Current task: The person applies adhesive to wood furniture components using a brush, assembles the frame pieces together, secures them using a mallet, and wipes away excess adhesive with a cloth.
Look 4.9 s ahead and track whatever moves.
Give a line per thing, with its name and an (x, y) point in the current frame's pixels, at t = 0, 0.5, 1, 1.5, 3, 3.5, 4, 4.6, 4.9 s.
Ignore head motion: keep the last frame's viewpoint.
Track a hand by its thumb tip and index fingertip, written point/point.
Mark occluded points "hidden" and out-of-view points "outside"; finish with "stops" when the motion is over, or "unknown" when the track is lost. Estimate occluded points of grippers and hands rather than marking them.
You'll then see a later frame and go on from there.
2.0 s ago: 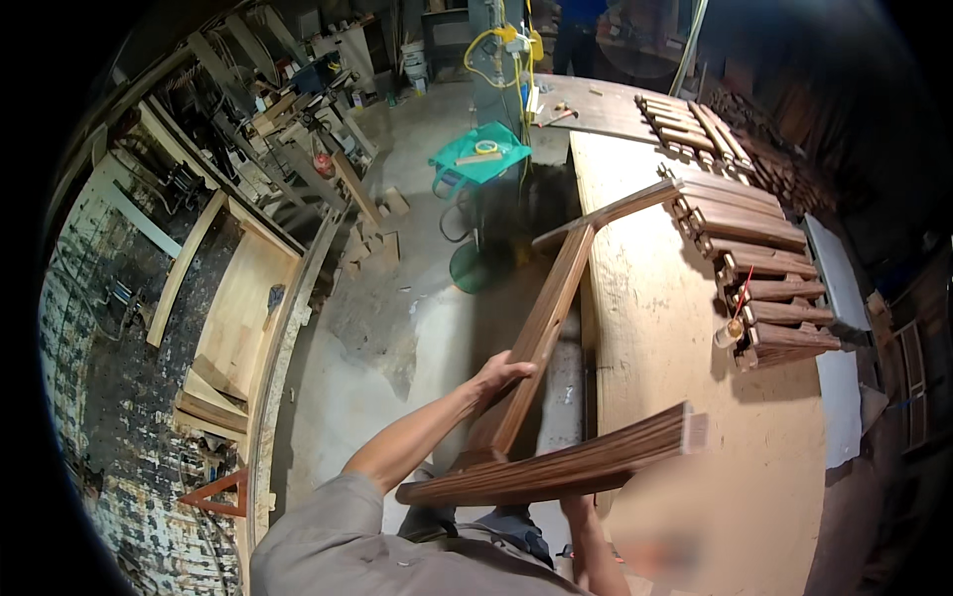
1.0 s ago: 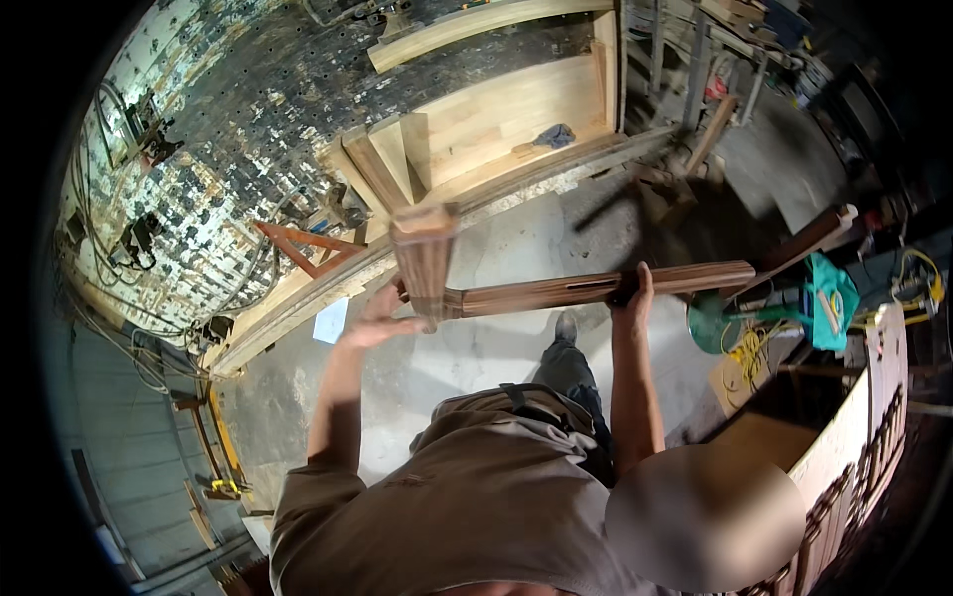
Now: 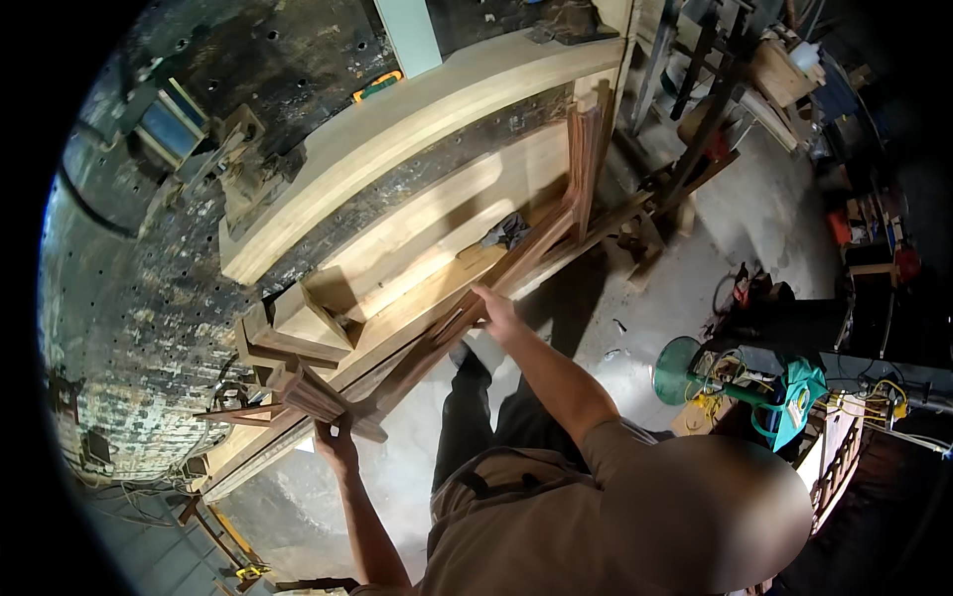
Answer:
dark wooden U-shaped frame: (465, 310) (435, 259) (434, 243) (434, 235) (430, 242) stops
left hand: (346, 416)/(333, 408) (340, 360)/(322, 355) (399, 429)/(388, 424) (377, 385)/(370, 382) (400, 408)/(408, 405) (420, 490)/(418, 480) (449, 557)/(450, 551) (435, 588)/(435, 583) (403, 585)/(406, 580)
right hand: (471, 286)/(470, 284) (474, 238)/(471, 245) (470, 213)/(467, 223) (482, 208)/(476, 219) (568, 401)/(570, 398) (581, 386)/(579, 387) (491, 418)/(490, 416) (344, 464)/(352, 462) (264, 497)/(265, 493)

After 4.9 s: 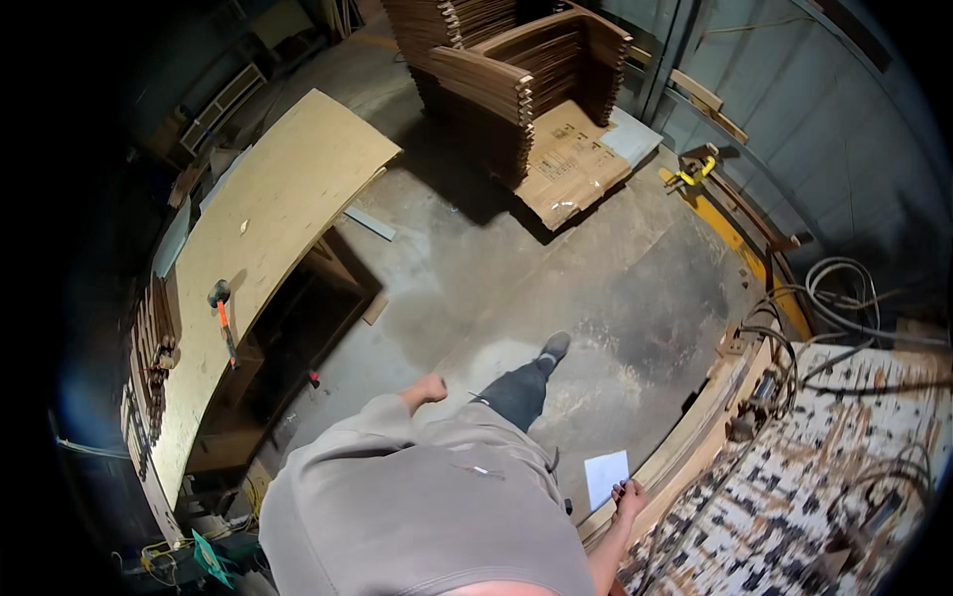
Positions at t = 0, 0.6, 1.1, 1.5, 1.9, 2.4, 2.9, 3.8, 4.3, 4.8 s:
left hand: (439, 392)/(440, 393) (596, 233)/(598, 233) (838, 223)/(850, 213) unknown
right hand: (627, 482)/(628, 480) (661, 432)/(659, 435) (689, 385)/(686, 385) (665, 389)/(664, 393) (656, 281)/(654, 274) (724, 337)/(713, 342) (688, 311)/(685, 305) (694, 313)/(690, 308) (707, 330)/(702, 325) (698, 320)/(694, 315)

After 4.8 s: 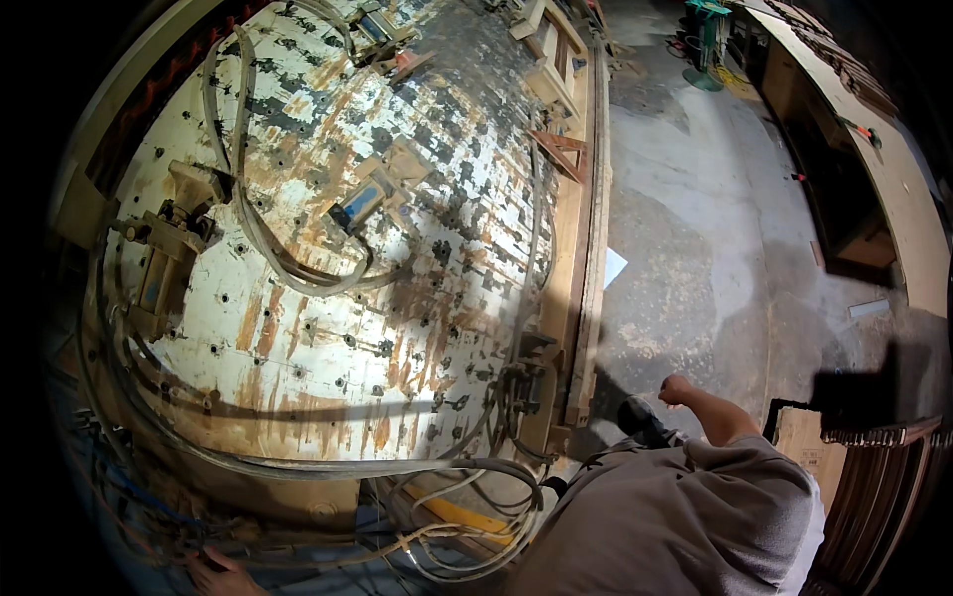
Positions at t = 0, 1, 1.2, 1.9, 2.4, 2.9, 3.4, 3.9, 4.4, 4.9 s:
left hand: (198, 547)/(183, 553) (187, 545)/(170, 550) (208, 527)/(193, 527) (615, 440)/(616, 429) (677, 401)/(675, 390) (879, 442)/(893, 410) (885, 439)/(894, 418) (755, 328)/(755, 327) (704, 277)/(703, 277) (683, 244)/(679, 243)
right hand: (661, 395)/(665, 398) (671, 382)/(674, 385) (668, 382)/(671, 381) (764, 513)/(768, 513) (857, 470)/(867, 472) (902, 482)/(915, 474) (898, 486)/(913, 479) (875, 459)/(877, 458) (836, 369)/(837, 366) (817, 235)/(815, 232)

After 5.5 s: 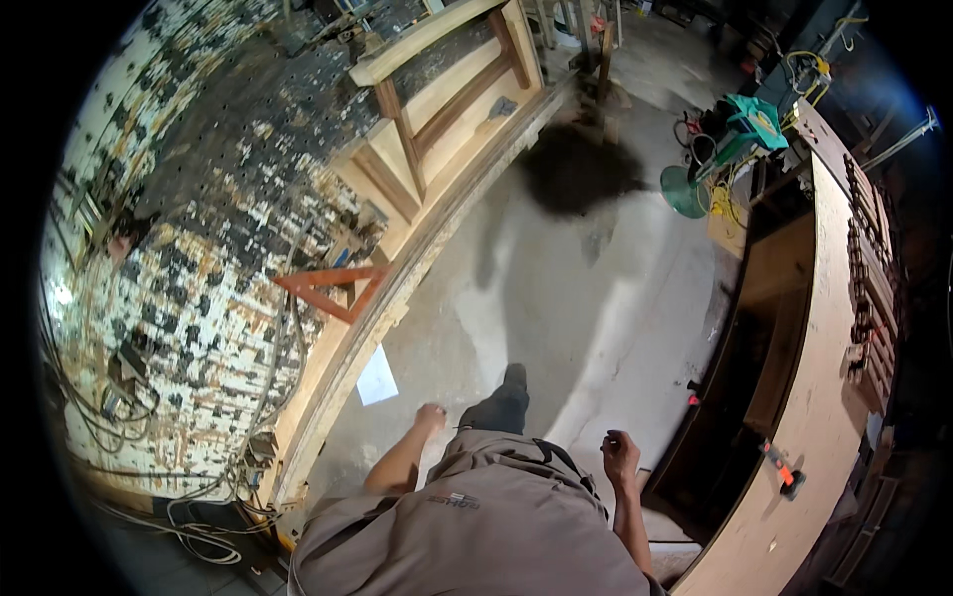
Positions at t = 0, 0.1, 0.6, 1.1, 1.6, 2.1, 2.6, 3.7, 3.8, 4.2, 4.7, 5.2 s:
gray cloth: (503, 107) (503, 107) (503, 107) (503, 107) (507, 111) (525, 83) (529, 60) (547, 64) (542, 66) (530, 56) stops
metal scraper with wooden handle: (485, 124) (485, 124) (485, 124) (485, 124) (485, 124) (546, 102) (571, 68) (569, 59) (568, 64) (563, 65) (555, 66) (552, 70)
left hand: (444, 413)/(446, 413) (454, 384)/(457, 382) (490, 239)/(490, 237) (500, 149)/(494, 147) (502, 131)/(492, 125) (524, 98)/(527, 104) (534, 77)/(529, 80) (542, 76)/(542, 82) (535, 77)/(536, 82) (518, 68)/(526, 71) (524, 75)/(530, 77) (525, 65)/(531, 70)
right hand: (609, 437)/(612, 431) (613, 423)/(616, 416) (636, 279)/(637, 275) (625, 190)/(624, 189) (599, 156)/(598, 157) (550, 100)/(550, 92) (564, 77)/(567, 81) (561, 69)/(565, 73) (560, 74)/(564, 78) (552, 73)/(553, 77) (543, 71)/(542, 74) (542, 74)/(541, 74)

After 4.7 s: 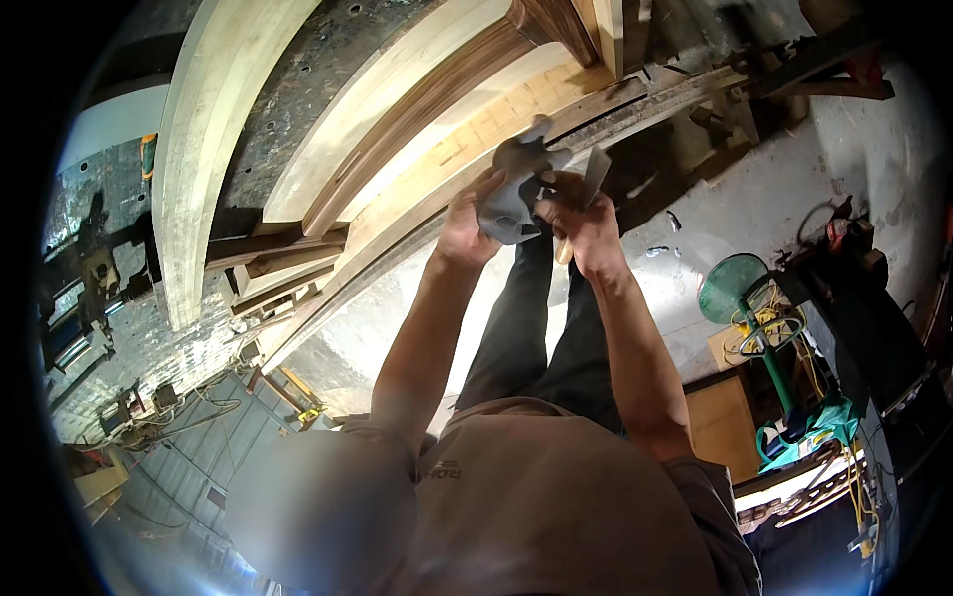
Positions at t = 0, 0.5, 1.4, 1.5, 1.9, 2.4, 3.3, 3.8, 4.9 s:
gray cloth: (520, 182) (515, 198) (533, 190) (533, 193) (543, 154) (550, 150) (553, 68) (551, 62) (569, 99)
metal scraper with wooden handle: (581, 203) (560, 214) (639, 192) (642, 190) (635, 190) (567, 189) hidden hidden (588, 166)
left hand: (497, 168)/(518, 163) (493, 166)/(523, 158) (481, 175)/(490, 150) (486, 170)/(501, 161) (511, 165)/(516, 152) (556, 199)/(552, 176) (552, 76)/(550, 81) (558, 71)/(558, 83) (520, 133)/(516, 130)
right hand: (541, 197)/(545, 185) (527, 213)/(528, 207) (624, 165)/(619, 171) (626, 162)/(623, 172) (612, 181)/(614, 182) (565, 195)/(563, 139) (559, 85)/(560, 86) (560, 86)/(561, 83) (575, 160)/(582, 130)

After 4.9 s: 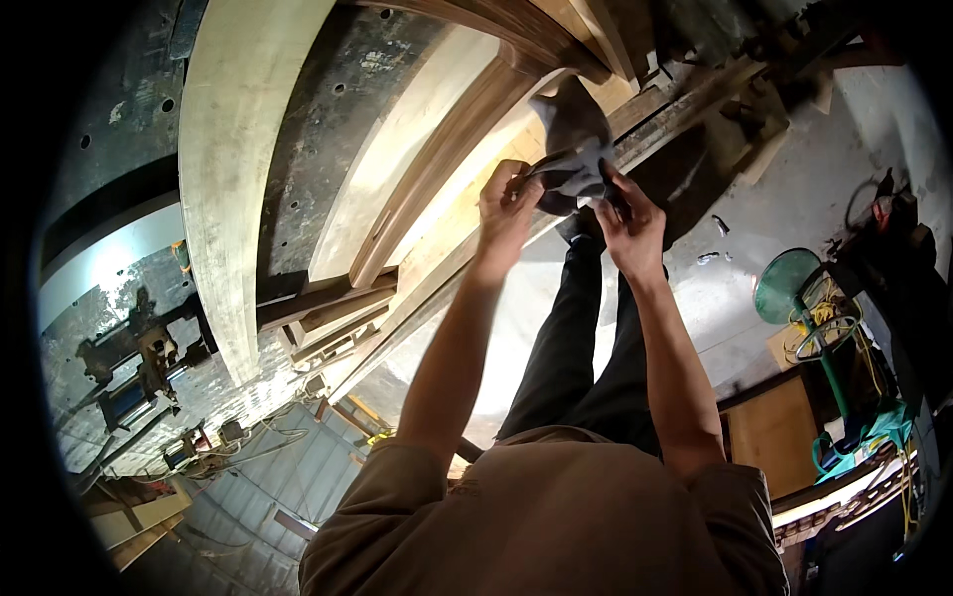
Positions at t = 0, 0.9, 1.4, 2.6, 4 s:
gray cloth: (572, 149) (532, 105) (533, 95) (502, 95) (574, 71)
metal scraper with wooden handle: (614, 201) (562, 138) (547, 135) hidden (613, 141)
left hand: (539, 176)/(535, 173) (528, 96)/(510, 95) (515, 81)/(503, 74) (511, 130)/(512, 104) (551, 63)/(553, 69)
right hand: (599, 196)/(601, 164) (561, 131)/(557, 111) (545, 123)/(542, 105) (522, 117)/(505, 95) (593, 100)/(596, 85)

